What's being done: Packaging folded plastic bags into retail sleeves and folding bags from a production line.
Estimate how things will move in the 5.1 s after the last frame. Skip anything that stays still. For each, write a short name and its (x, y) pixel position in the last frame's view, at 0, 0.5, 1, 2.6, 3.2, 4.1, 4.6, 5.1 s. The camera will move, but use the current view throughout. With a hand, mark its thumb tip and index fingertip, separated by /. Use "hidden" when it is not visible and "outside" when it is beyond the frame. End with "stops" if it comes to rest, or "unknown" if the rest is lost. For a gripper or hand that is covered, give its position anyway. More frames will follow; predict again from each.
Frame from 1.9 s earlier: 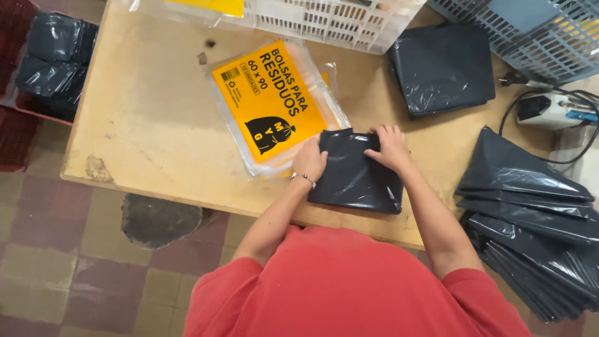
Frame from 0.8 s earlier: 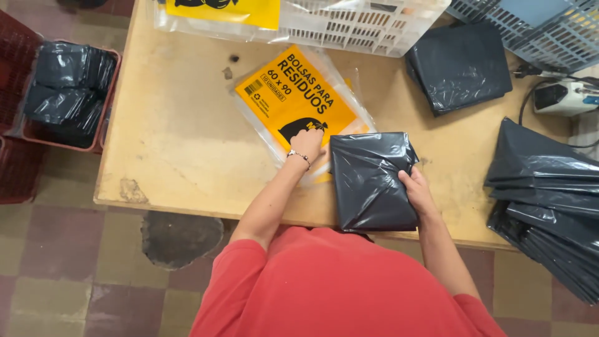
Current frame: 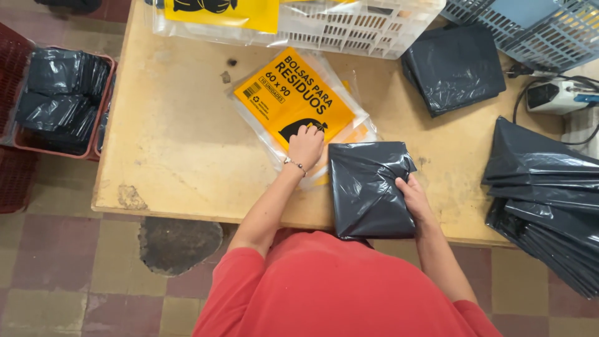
folded black bag bundle: (372, 190) (323, 192) (317, 191) hidden hidden hidden hidden hidden
yellow printed retail sleeve: (293, 103) (304, 107) (307, 120) hidden hidden hidden hidden hidden
yellow printed retail sleeve: hidden (254, 96) (254, 96) (318, 144) (316, 133) (316, 133) hidden hidden
left hand: (321, 140)/(318, 139) (318, 146)/(320, 143) (273, 184)/(272, 180) (347, 178)/(337, 155) (383, 194)/(374, 178) outside outside outside
right hand: (396, 176)/(394, 169) (341, 159)/(344, 154) (352, 165)/(357, 170) unknown

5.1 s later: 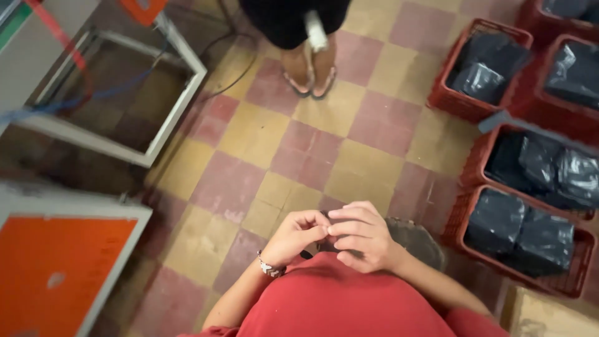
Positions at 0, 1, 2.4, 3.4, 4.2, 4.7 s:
left hand: (331, 229)/(331, 232) outside/(549, 4) outside outside outside outside
right hand: (339, 256)/(336, 248) outside outside outside outside outside

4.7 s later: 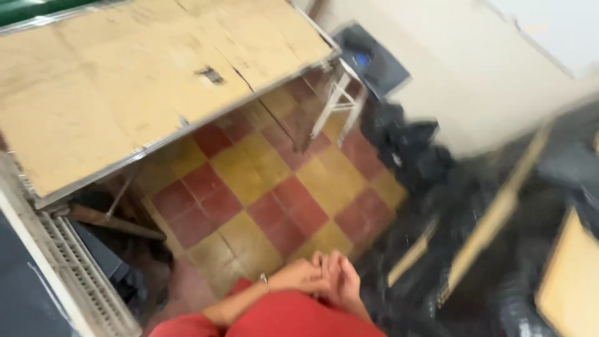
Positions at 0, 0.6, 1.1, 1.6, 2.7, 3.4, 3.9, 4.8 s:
left hand: (327, 284)/(316, 289) (286, 169)/(285, 179) (212, 97)/(208, 109) (150, 80)/(143, 82) (140, 83)/(127, 78) (140, 85)/(129, 80) (139, 83)/(128, 78) (142, 87)/(129, 78)
right hand: (344, 259)/(333, 271) (283, 136)/(282, 152) (244, 72)/(244, 82) (220, 43)/(221, 34) (221, 48)/(221, 34) (221, 53)/(221, 36) (220, 51)/(222, 37) (223, 59)/(228, 43)

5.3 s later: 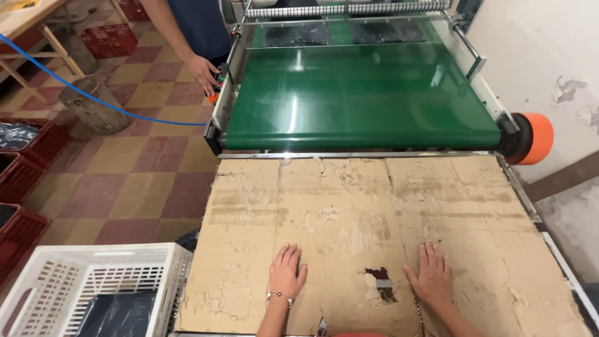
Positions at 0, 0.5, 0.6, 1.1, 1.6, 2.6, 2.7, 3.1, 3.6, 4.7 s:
left hand: (305, 265)/(301, 250) (300, 252)/(301, 255) (300, 253)/(301, 255) (300, 253)/(299, 256) (298, 254)/(297, 258) (298, 255)/(296, 259) (298, 255)/(296, 259) (298, 255)/(297, 259) (300, 248)/(299, 252) (290, 158)/(296, 161)
right hand: (405, 265)/(423, 243) (406, 264)/(424, 245) (406, 264)/(424, 246) (405, 264)/(422, 245) (406, 265)/(422, 246) (404, 267)/(421, 248) (404, 266)/(421, 248) (404, 266)/(421, 248) (404, 259)/(420, 246) (412, 151)/(400, 158)

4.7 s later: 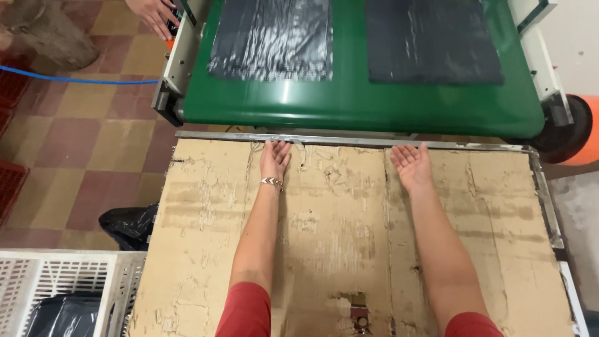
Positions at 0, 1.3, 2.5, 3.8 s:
matte black plastic bag stack: (432, 39) outside hidden (596, 251)
glossy black plastic bag stack: (273, 37) (262, 166) (271, 171) (271, 171)
left hand: (267, 139)/(276, 141) (282, 253)/(263, 227) outside (364, 190)/(346, 174)
right hand: (425, 141)/(408, 146) (428, 295)/(427, 303) (441, 321)/(446, 320) (450, 173)/(470, 148)

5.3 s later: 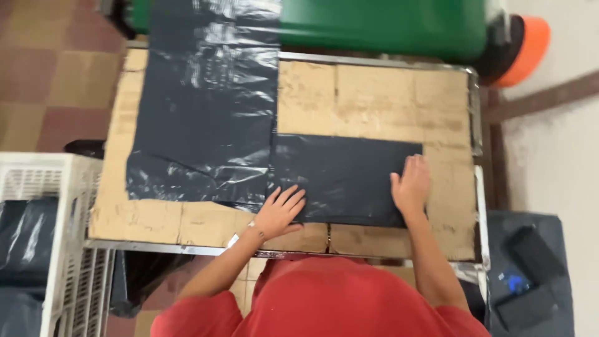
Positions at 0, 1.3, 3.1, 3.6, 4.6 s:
matte black plastic bag stack: (348, 180) (389, 192) hidden hidden hidden
left hand: (301, 226)/(305, 199) (371, 185)/(372, 174) outside outside outside
right hand: (388, 176)/(403, 159) (392, 175)/(400, 165) (167, 320)/(162, 331) outside outside

